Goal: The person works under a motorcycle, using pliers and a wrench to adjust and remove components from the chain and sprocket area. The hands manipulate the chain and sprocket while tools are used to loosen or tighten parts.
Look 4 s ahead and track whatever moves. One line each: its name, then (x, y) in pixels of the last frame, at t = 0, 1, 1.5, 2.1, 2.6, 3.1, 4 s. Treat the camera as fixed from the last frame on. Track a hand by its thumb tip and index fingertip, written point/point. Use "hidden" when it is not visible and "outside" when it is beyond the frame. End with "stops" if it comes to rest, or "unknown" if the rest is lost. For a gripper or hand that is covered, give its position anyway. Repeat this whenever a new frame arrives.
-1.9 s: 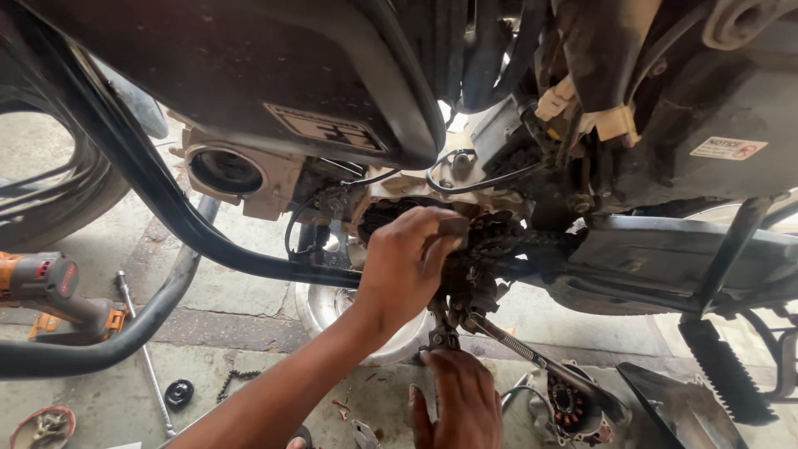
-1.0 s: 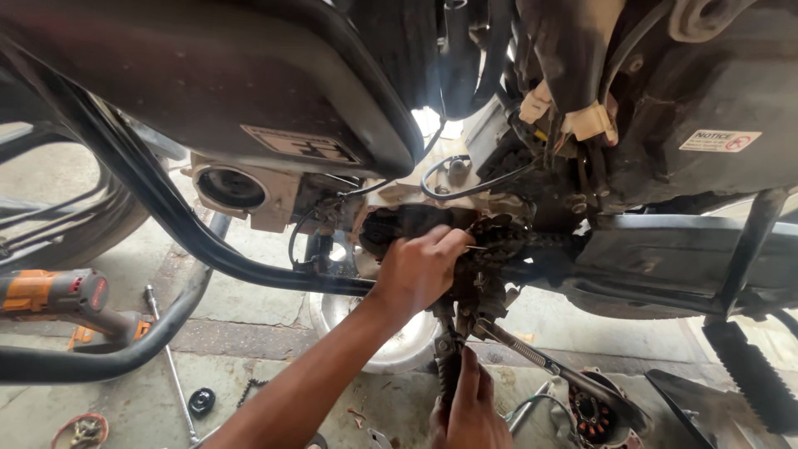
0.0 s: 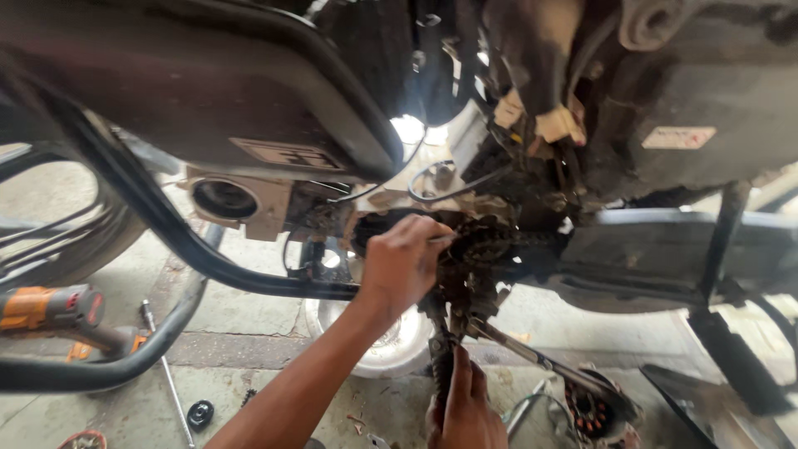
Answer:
small flat metal scraper blade: (441, 238) (454, 239) (451, 229) (467, 253) (478, 270) (470, 267) (470, 265)
left hand: (445, 231)/(445, 229) (440, 232)/(449, 227) (430, 227)/(441, 220) (470, 327)/(472, 313) (478, 361)/(454, 343) (480, 364)/(456, 354) (482, 371)/(458, 363)
right hand: (438, 403)/(467, 341) (438, 370)/(464, 313) (442, 378)/(467, 322) (482, 334)/(487, 310) (487, 291)/(476, 286) (470, 284)/(463, 293) (470, 283)/(463, 291)

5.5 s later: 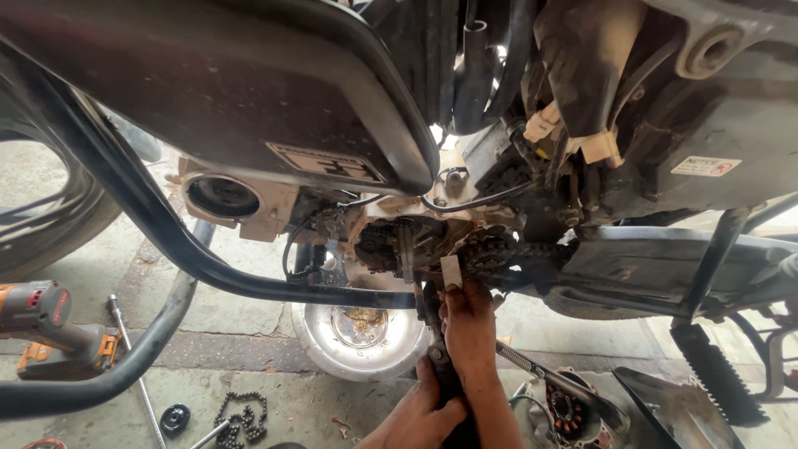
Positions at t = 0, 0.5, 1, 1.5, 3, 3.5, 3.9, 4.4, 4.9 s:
small flat metal scraper blade: (451, 273) (446, 271) (448, 265) (446, 263) (452, 262) (455, 265) (454, 264) (457, 260) (466, 262)
left hand: (455, 423)/(453, 412) (453, 415)/(447, 409) (452, 405)/(450, 399) (452, 404)/(453, 396) (464, 388)/(434, 354) (467, 393)/(432, 364) (467, 397)/(434, 368) (468, 400)/(452, 376) (467, 408)/(451, 376)
right hand: (450, 289)/(442, 293) (445, 286)/(444, 294) (448, 278)/(443, 292) (448, 275)/(444, 292) (455, 265)/(446, 284) (455, 266)/(450, 287) (456, 265)/(447, 285) (457, 270)/(452, 291) (466, 274)/(457, 296)

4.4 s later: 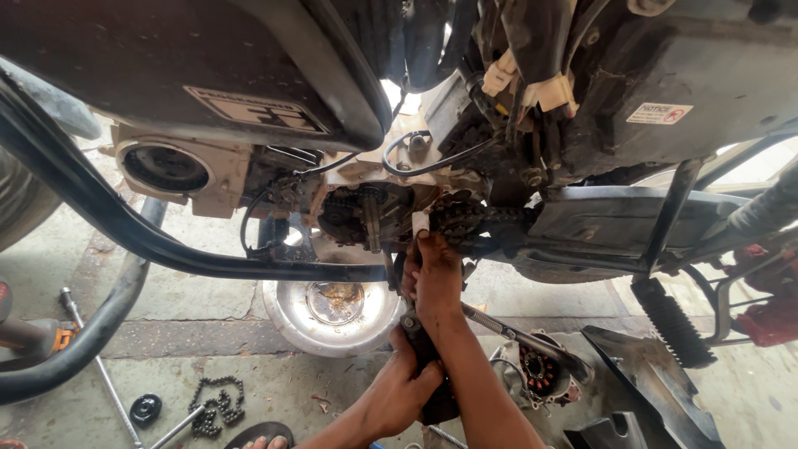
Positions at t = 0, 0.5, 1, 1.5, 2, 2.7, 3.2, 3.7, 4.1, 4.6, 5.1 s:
small flat metal scraper blade: (420, 226) (429, 227) (415, 241) (416, 238) (421, 234) (419, 229) (427, 219) (424, 231) stops
left hand: (434, 361)/(419, 341) (432, 368)/(418, 341) (433, 368)/(409, 344) (431, 370)/(398, 338) (431, 368)/(409, 329) (431, 361)/(406, 331) (428, 366)/(413, 343) (430, 364)/(414, 332) (427, 365)/(407, 331) (428, 362)/(401, 330) (424, 389)/(433, 365)

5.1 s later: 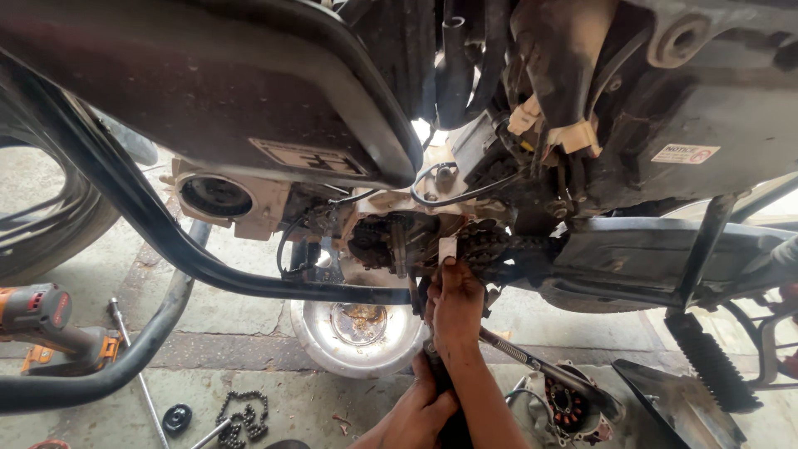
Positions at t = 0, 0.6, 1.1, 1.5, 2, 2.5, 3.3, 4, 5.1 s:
left hand: (448, 413)/(458, 389) (447, 410)/(458, 385) (445, 387)/(435, 361) (446, 392)/(438, 362) (445, 386)/(433, 354) (445, 408)/(461, 390) (449, 387)/(433, 354) (447, 396)/(446, 362) (447, 410)/(461, 386)

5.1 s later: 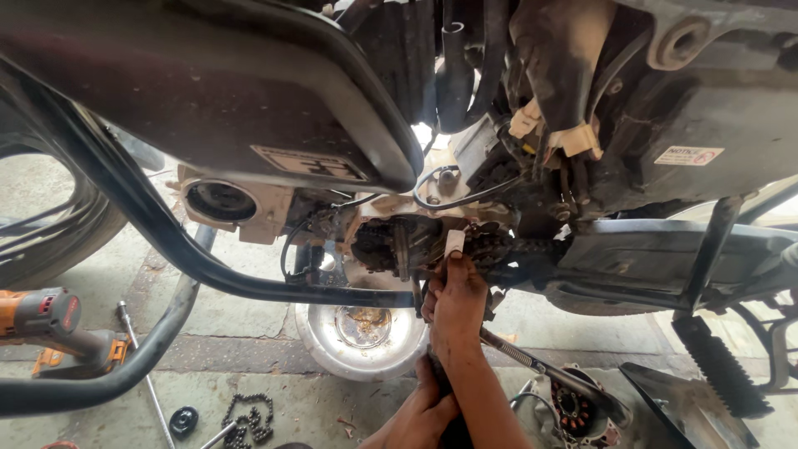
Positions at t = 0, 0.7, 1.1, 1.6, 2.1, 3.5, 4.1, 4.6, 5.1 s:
left hand: (452, 411)/(466, 388) (451, 409)/(466, 392) (454, 407)/(468, 388) (450, 391)/(443, 363) (453, 411)/(457, 379) (452, 395)/(436, 361) (453, 389)/(450, 365) (454, 412)/(465, 391) (451, 397)/(440, 364)

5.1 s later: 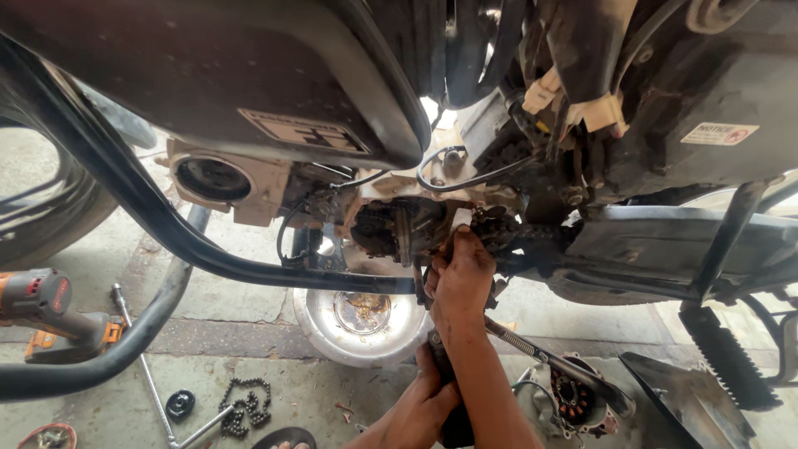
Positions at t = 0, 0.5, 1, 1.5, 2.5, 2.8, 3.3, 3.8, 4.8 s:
small flat metal scraper blade: (461, 222) (444, 244) (455, 304) (450, 286) (454, 328) (466, 301) (477, 230) (478, 231) (471, 236)
left hand: (451, 382)/(440, 350) (457, 382)/(451, 351) (454, 251)/(473, 220) (451, 207)/(462, 193) (440, 324)/(438, 311) (449, 294)/(447, 276) (474, 392)/(470, 374) (484, 400)/(473, 384) (474, 407)/(470, 386)
right hand: (461, 229)/(450, 254) (446, 250)/(438, 278) (451, 318)/(441, 335) (445, 296)/(443, 320) (470, 344)/(466, 328) (479, 308)/(474, 292) (491, 244)/(490, 230) (494, 237)/(496, 231) (484, 244)/(486, 231)

